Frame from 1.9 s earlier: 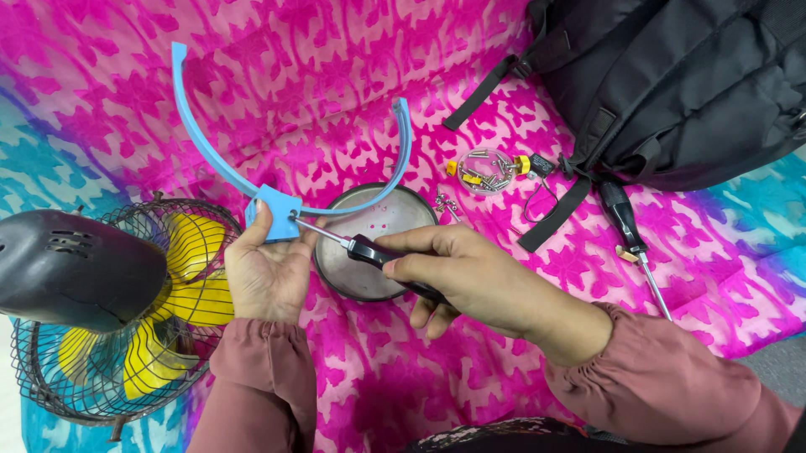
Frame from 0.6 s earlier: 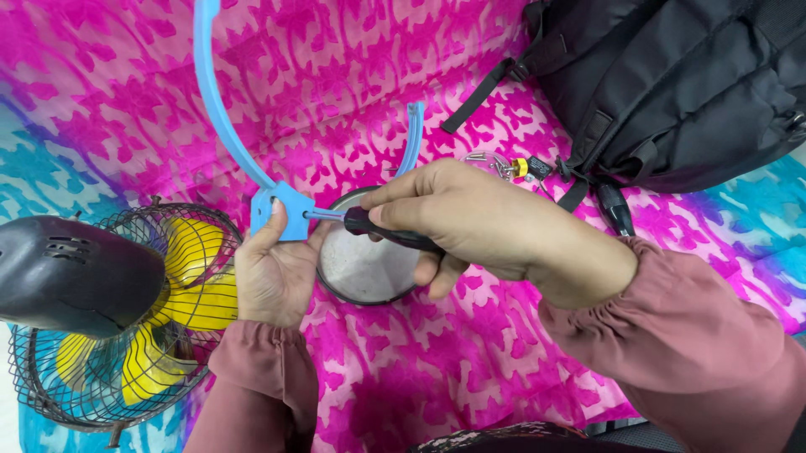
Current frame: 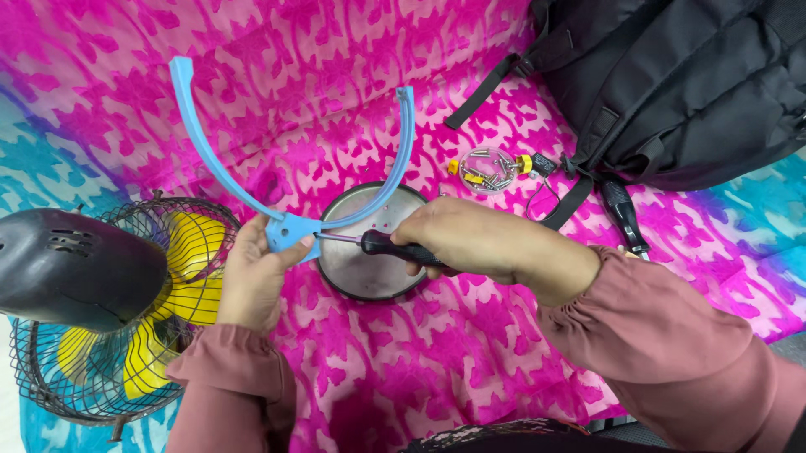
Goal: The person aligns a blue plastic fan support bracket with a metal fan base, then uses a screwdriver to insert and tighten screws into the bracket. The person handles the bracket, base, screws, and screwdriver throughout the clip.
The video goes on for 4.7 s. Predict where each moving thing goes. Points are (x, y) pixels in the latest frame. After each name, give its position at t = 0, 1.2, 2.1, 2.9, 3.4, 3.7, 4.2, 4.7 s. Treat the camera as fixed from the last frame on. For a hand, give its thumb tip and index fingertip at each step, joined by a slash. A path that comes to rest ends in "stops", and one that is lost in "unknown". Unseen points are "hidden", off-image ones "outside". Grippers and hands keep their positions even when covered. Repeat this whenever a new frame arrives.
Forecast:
blue plastic fan support bracket: (293, 233) (313, 248) (312, 245) (309, 244) (305, 246) stops
left hand: (305, 236)/(283, 209) (307, 241)/(300, 235) (307, 240)/(292, 225) (305, 240)/(296, 233) (302, 242)/(294, 239) stops
right hand: (395, 231)/(399, 263) (396, 214)/(382, 240) (399, 245)/(388, 257) (396, 239)/(395, 230) (408, 217)/(393, 244) (393, 241)/(402, 243) (407, 215)/(383, 251) (385, 204)/(380, 203)

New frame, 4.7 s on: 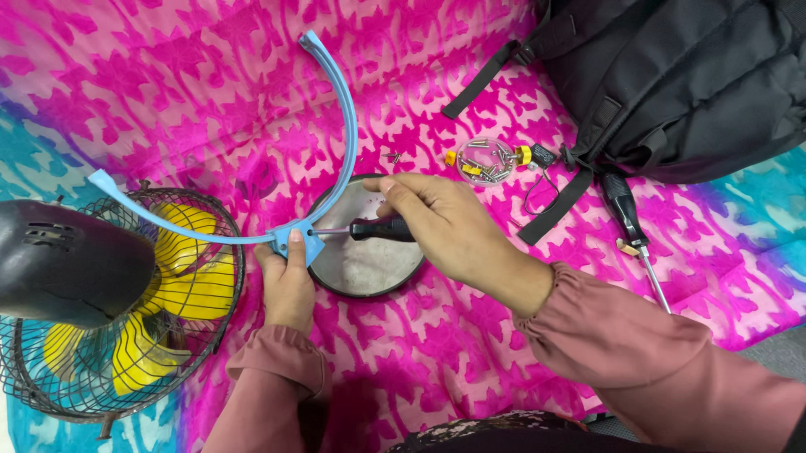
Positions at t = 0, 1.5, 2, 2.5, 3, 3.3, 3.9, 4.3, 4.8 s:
blue plastic fan support bracket: (296, 238) (293, 237) (298, 237) (293, 239) (235, 213) (215, 203) (273, 217) stops
black-handled screwdriver: (370, 229) (380, 226) (381, 248) (373, 247) (418, 164) (385, 215) (345, 223) stops
left hand: (294, 234)/(289, 230) (292, 236)/(284, 229) (296, 236)/(285, 228) (291, 237)/(283, 229) (191, 206)/(227, 195) (207, 206)/(246, 185) (264, 223)/(283, 206) (271, 216)/(291, 200) (275, 218)/(301, 198)
right hand: (380, 197)/(375, 195) (402, 236)/(390, 213) (397, 238)/(396, 260) (393, 268)/(376, 239) (453, 189)/(432, 175) (403, 243)/(400, 208) (303, 198)/(301, 196) (301, 203)/(306, 201) (305, 211)/(300, 186)

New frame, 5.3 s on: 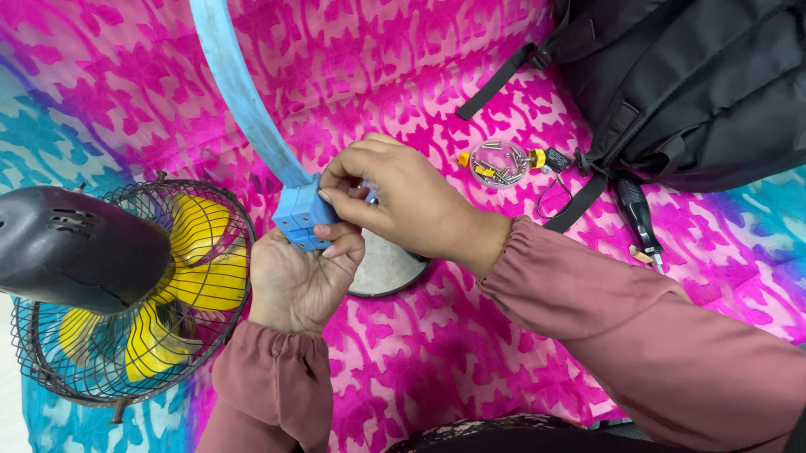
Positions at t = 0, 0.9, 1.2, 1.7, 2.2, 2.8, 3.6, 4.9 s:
left hand: (301, 204)/(333, 181) (298, 205)/(319, 190) (298, 208)/(318, 191) (292, 205)/(314, 186) (292, 208)/(308, 189) (292, 207)/(310, 196) (289, 208)/(308, 194) (289, 211)/(307, 188)
right hand: (329, 200)/(335, 187) (351, 192)/(334, 172) (356, 212)/(325, 186) (362, 207)/(318, 188) (362, 212)/(312, 184) (328, 191)/(328, 191) (324, 195)/(320, 188) (331, 211)/(317, 179)

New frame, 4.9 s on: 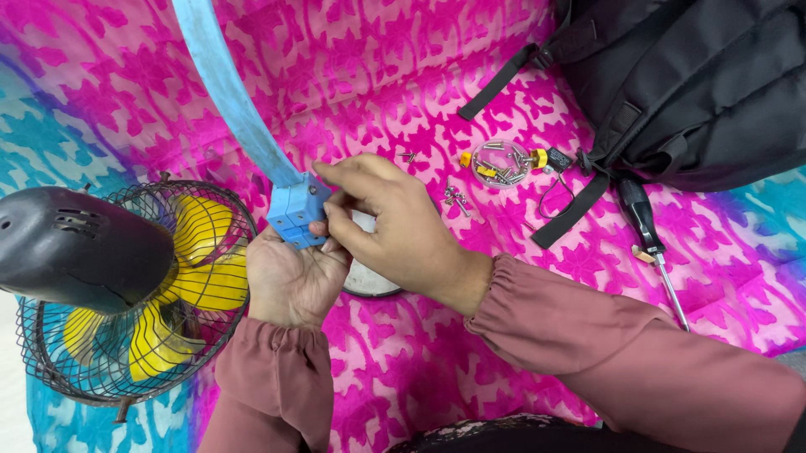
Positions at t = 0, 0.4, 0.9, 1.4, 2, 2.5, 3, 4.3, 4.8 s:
blue plastic fan support bracket: (297, 206) (293, 206) (290, 203) (295, 208) (296, 214) (301, 220) (301, 227) (312, 238) (313, 242)
small metal screw: (314, 189) (312, 188) (309, 185) (312, 192) (315, 199) (315, 200) (326, 211) hidden hidden
left hand: (289, 211)/(308, 189) (289, 208)/(303, 194) (287, 203)/(301, 188) (288, 212)/(306, 194) (290, 217)/(313, 198) (293, 218)/(312, 204) (298, 226)/(322, 209) (288, 230)/(298, 229) (306, 238)/(287, 231)
right hand: (331, 212)/(317, 180) (324, 222)/(313, 195) (325, 213)/(315, 189) (326, 202)/(328, 184) (328, 211)/(319, 191) (322, 206)/(318, 192) (331, 222)/(328, 204) (407, 222)/(417, 209) (384, 220)/(390, 213)

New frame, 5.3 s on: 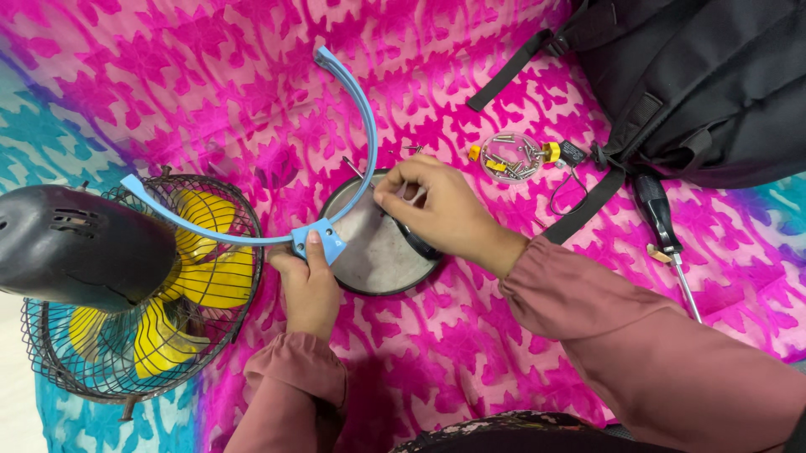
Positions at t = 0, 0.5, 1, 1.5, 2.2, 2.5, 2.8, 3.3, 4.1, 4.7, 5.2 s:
blue plastic fan support bracket: (319, 240) (320, 243) (319, 241) (285, 225) (279, 205) (278, 210) (287, 225) (325, 240) (308, 231) stops
black-handled screwdriver: (405, 226) (405, 226) (389, 211) (405, 198) (440, 183) (421, 181) (408, 171) (393, 212) (401, 237) (394, 238) (389, 239)
left hand: (311, 236)/(294, 238) (314, 240)/(301, 236) (310, 236)/(301, 235) (252, 216)/(260, 213) (243, 197)/(256, 191) (240, 201)/(269, 193) (259, 215)/(262, 210) (306, 226)/(304, 229) (285, 225)/(278, 219) (317, 237)/(276, 220) (319, 239)/(278, 222)
right hand: (383, 202)/(387, 194) (374, 250)/(377, 231) (409, 257)/(408, 215) (414, 216)/(421, 224) (440, 195)/(469, 220) (431, 196)/(441, 217) (412, 205)/(412, 204) (394, 240)/(405, 240) (401, 258)/(392, 244) (404, 256)/(397, 244) (397, 256)/(390, 248)

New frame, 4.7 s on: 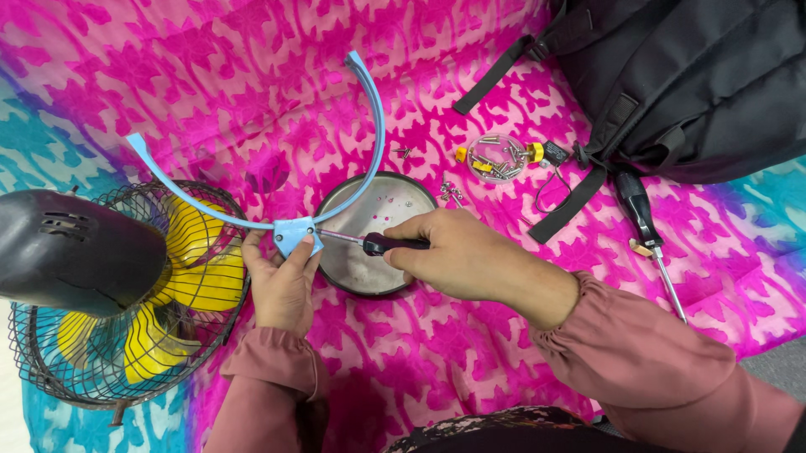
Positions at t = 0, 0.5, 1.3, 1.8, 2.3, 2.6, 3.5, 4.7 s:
black-handled screwdriver: (378, 244) (375, 245) (353, 234) (360, 228) (364, 220) (366, 223) (367, 218) (372, 217)
left hand: (307, 240)/(265, 223) (309, 242)/(267, 225) (311, 243)/(265, 224) (311, 242)/(265, 225) (311, 242)/(265, 223) (312, 242)/(264, 224) (316, 243)/(260, 224) (319, 239)/(292, 225)
right hand: (394, 258)/(387, 246) (387, 259)/(380, 250) (338, 246)/(351, 223) (379, 237)/(374, 224) (383, 161)/(393, 214) (378, 227)/(376, 199) (379, 191)/(380, 125) (378, 198)/(381, 183)

